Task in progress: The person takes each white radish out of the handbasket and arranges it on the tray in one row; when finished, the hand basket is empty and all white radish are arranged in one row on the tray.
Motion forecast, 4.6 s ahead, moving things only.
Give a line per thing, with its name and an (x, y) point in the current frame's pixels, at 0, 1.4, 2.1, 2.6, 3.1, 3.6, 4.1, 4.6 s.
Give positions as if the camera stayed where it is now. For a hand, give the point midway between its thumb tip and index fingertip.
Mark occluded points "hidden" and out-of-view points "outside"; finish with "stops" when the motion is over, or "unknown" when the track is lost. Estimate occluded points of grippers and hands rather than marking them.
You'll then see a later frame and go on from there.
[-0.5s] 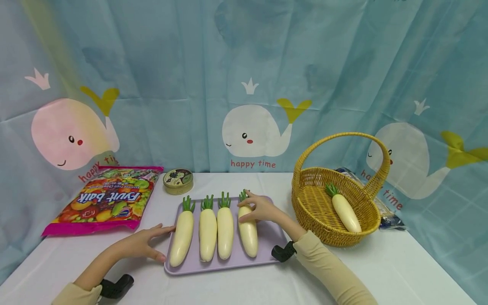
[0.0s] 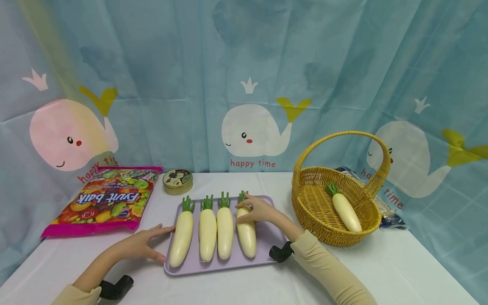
right hand: (230, 215) (274, 186) (326, 163) (323, 176) (325, 191) (329, 205) (328, 202) (327, 200)

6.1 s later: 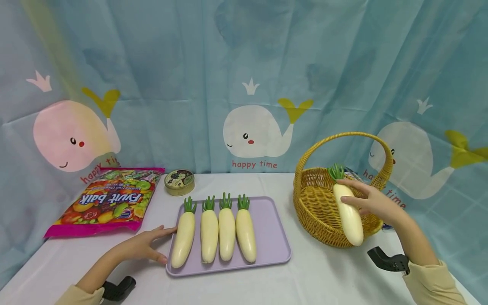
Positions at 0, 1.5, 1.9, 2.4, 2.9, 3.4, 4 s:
white radish with green top: (348, 211) (299, 219) (277, 217) (270, 217) (268, 223) (270, 227) hidden
right hand: (337, 190) (281, 204) (262, 202) (255, 204) (253, 210) (253, 215) unknown

